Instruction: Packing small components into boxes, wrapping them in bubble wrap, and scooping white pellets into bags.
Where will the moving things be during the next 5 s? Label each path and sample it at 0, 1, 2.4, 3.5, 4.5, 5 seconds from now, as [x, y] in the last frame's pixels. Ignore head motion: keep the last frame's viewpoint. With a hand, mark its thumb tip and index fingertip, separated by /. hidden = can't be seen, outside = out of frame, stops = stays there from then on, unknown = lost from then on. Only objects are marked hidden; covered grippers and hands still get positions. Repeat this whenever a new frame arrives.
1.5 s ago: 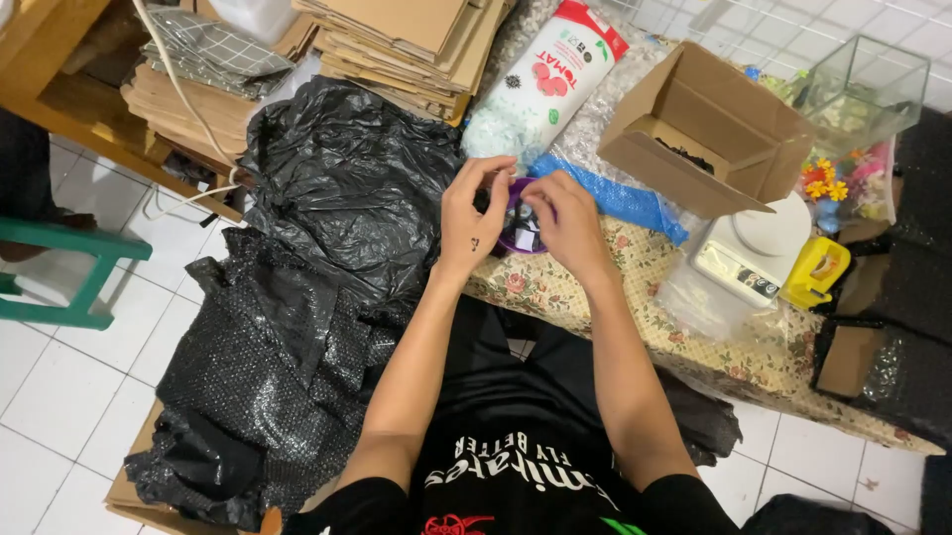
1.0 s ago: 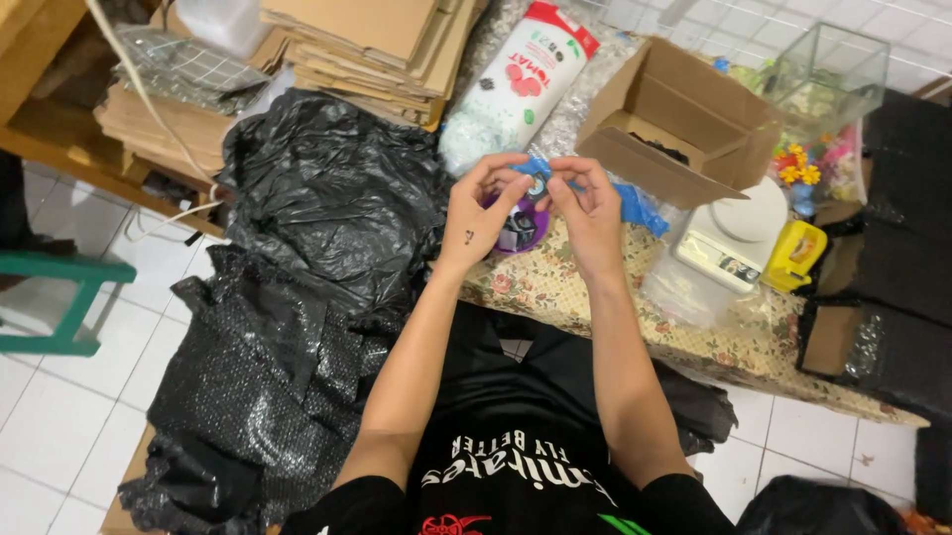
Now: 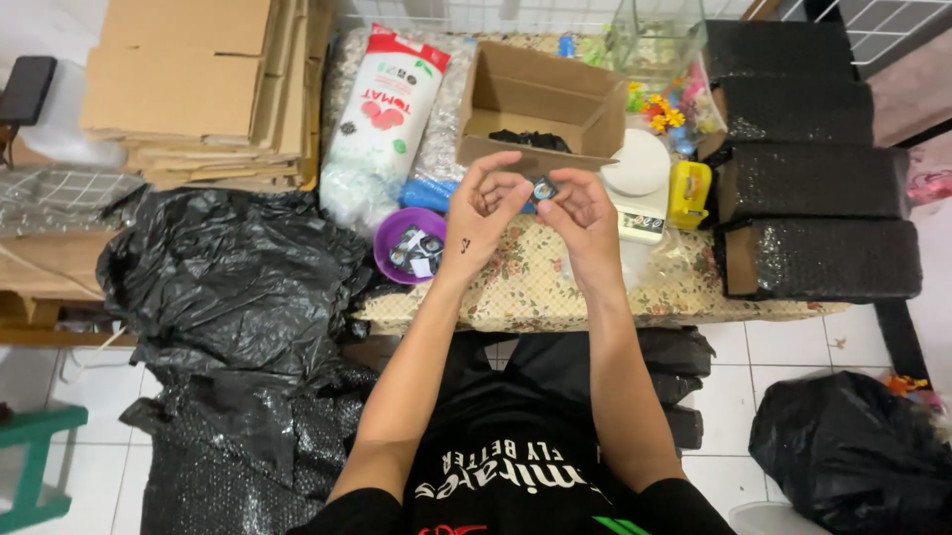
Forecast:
small clear packet with round component: [541, 190] [566, 134] [543, 156] hidden hidden hidden
small brown cardboard box: [541, 111] [540, 122] [546, 150] [534, 133] [529, 153] [520, 149]
left hand: [528, 188]/[516, 151] [536, 171]/[537, 133] [533, 145]/[536, 142] [498, 174]/[497, 164] [534, 161]/[535, 121] [545, 184]/[535, 145]
right hand: [538, 203]/[555, 173] [572, 135]/[568, 125] [562, 154]/[549, 143] [571, 185]/[587, 163] [562, 168]/[580, 113] [566, 168]/[552, 140]

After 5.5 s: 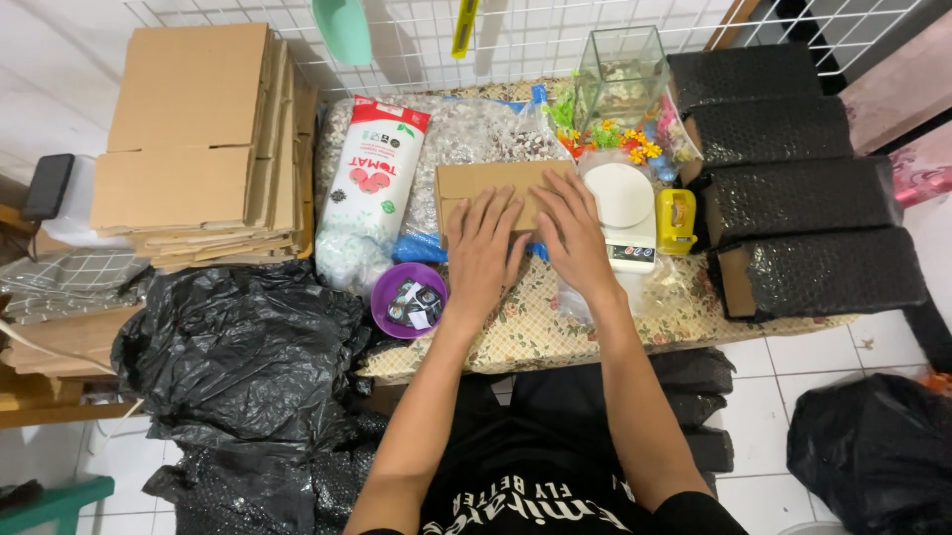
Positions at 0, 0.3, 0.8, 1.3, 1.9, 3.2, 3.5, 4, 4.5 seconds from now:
left hand: [529, 232]/[519, 201] [529, 232]/[531, 206] [651, 260]/[669, 243] [677, 213]/[696, 198] [695, 208]/[717, 189] [688, 219]/[691, 210] stops
right hand: [542, 214]/[532, 188] [621, 219]/[617, 204] [692, 237]/[699, 232] [683, 232]/[686, 233] [689, 231]/[691, 229] [693, 242]/[713, 239] [696, 244]/[713, 241] [684, 249]/[704, 241] [680, 251]/[699, 240]

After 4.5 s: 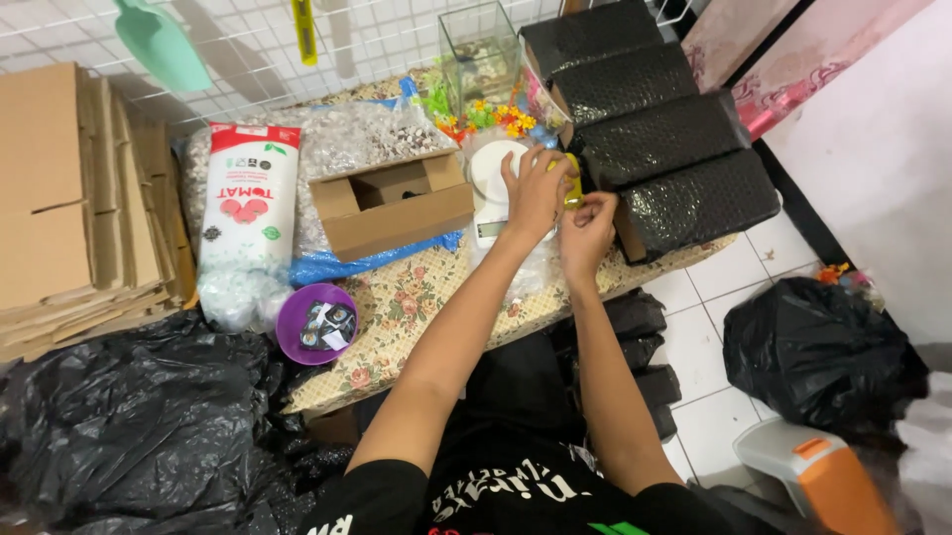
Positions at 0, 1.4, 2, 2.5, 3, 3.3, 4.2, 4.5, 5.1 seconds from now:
strip of clear tape: [582, 202] [369, 232] [416, 220] [410, 215] [382, 179] [381, 177] [374, 178] [372, 179] [385, 176]
left hand: [571, 180]/[570, 176] [347, 243]/[361, 229] [392, 242]/[374, 217] [377, 205]/[373, 195] [380, 215]/[378, 205] [383, 185]/[378, 173] [369, 178]/[365, 182] [363, 176]/[361, 184] [361, 193]/[366, 162]
right hand: [573, 214]/[586, 200] [379, 234]/[378, 217] [414, 213]/[415, 212] [412, 223]/[413, 200] [388, 188]/[385, 157] [390, 187]/[392, 155] [380, 174]/[377, 176] [378, 175]/[375, 161] [392, 168]/[390, 174]

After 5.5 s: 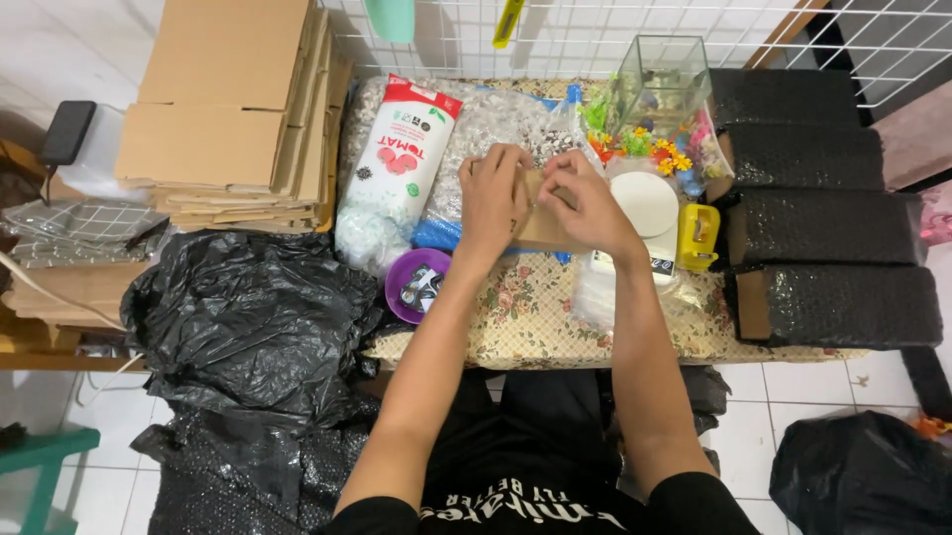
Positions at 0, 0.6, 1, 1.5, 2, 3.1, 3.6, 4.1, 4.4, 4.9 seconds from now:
small brown cardboard box: [533, 205] [526, 211] [523, 211] [525, 210] [529, 208] [529, 196] [520, 167] [532, 163] stops
strip of clear tape: [541, 186] [533, 198] [532, 203] [533, 205] [532, 196] [527, 211] [511, 176] hidden hidden hidden
left hand: [520, 177]/[528, 165] [534, 254]/[513, 214] [535, 259]/[515, 217] [536, 260]/[515, 216] [534, 257]/[515, 215] [524, 247]/[515, 211] [488, 228]/[490, 205] [360, 351]/[360, 340] outside outside
right hand: [540, 197]/[541, 197] [538, 204]/[542, 205] [540, 209]/[544, 206] [538, 210]/[546, 206] [538, 199]/[555, 190] [522, 275]/[536, 189] [524, 223]/[531, 170] [405, 314]/[395, 314] [200, 521]/outside outside

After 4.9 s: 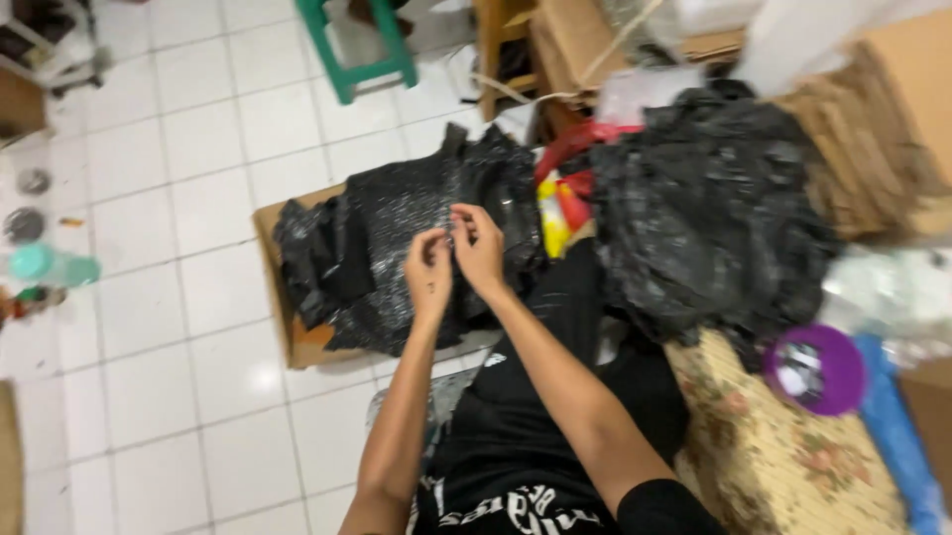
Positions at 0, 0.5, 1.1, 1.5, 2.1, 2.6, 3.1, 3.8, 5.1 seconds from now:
black bubble wrap sheet: [483, 201] [483, 201] [461, 204] [433, 211] [467, 158] [424, 146] [572, 116] outside outside
left hand: [441, 243]/[443, 229] [460, 274]/[463, 260] [445, 253]/[443, 248] [427, 225]/[413, 233] [451, 216]/[444, 190] [424, 180]/[432, 175] [558, 217]/[551, 198] [814, 367]/[814, 250] outside
right hand: [459, 218]/[452, 204] [446, 259]/[446, 229] [437, 246]/[437, 227] [473, 244]/[467, 233] [451, 176]/[457, 163] [466, 202]/[482, 199] [668, 210]/[633, 207] outside outside

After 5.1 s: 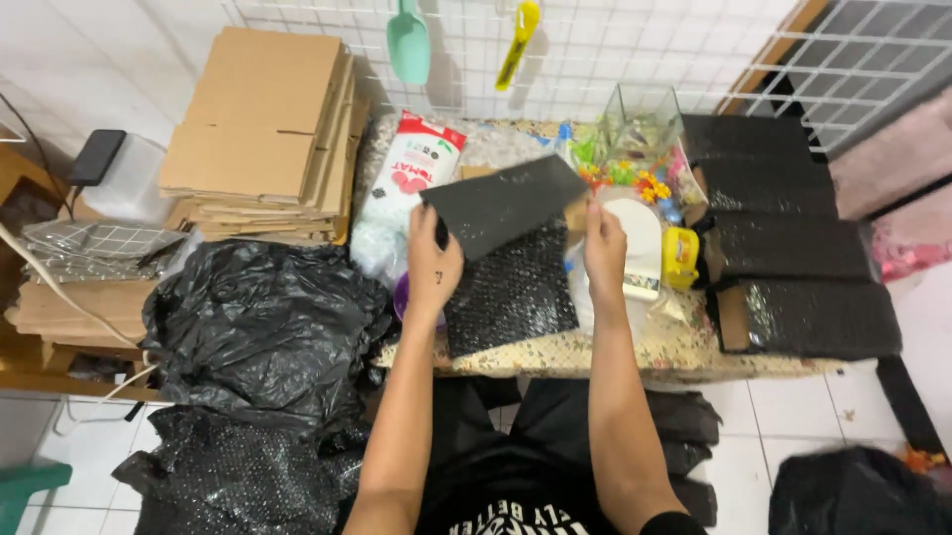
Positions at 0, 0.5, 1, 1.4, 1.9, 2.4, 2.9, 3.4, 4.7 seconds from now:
small brown cardboard box: [574, 208] [578, 178] [641, 203] [688, 180] [523, 231] [586, 182] [597, 204] [538, 210] [544, 196]
black bubble wrap sheet: [506, 253] [502, 226] [534, 211] [530, 216] [517, 191] [523, 249] [519, 256] [532, 248] [527, 250]
left hand: [452, 233]/[449, 194] [470, 210]/[445, 188] [498, 191]/[487, 200] [508, 188]/[487, 170] [557, 274]/[552, 245] [513, 234]/[520, 205] [518, 173]/[520, 173] [527, 184]/[497, 134] [536, 226]/[526, 190]
right hand: [591, 205]/[589, 201] [582, 183]/[588, 189] [654, 188]/[686, 172] [761, 201]/[774, 198] [578, 198]/[576, 191] [660, 185]/[636, 174] [676, 194]/[654, 188] [597, 193]/[613, 182] [525, 281]/[524, 275]

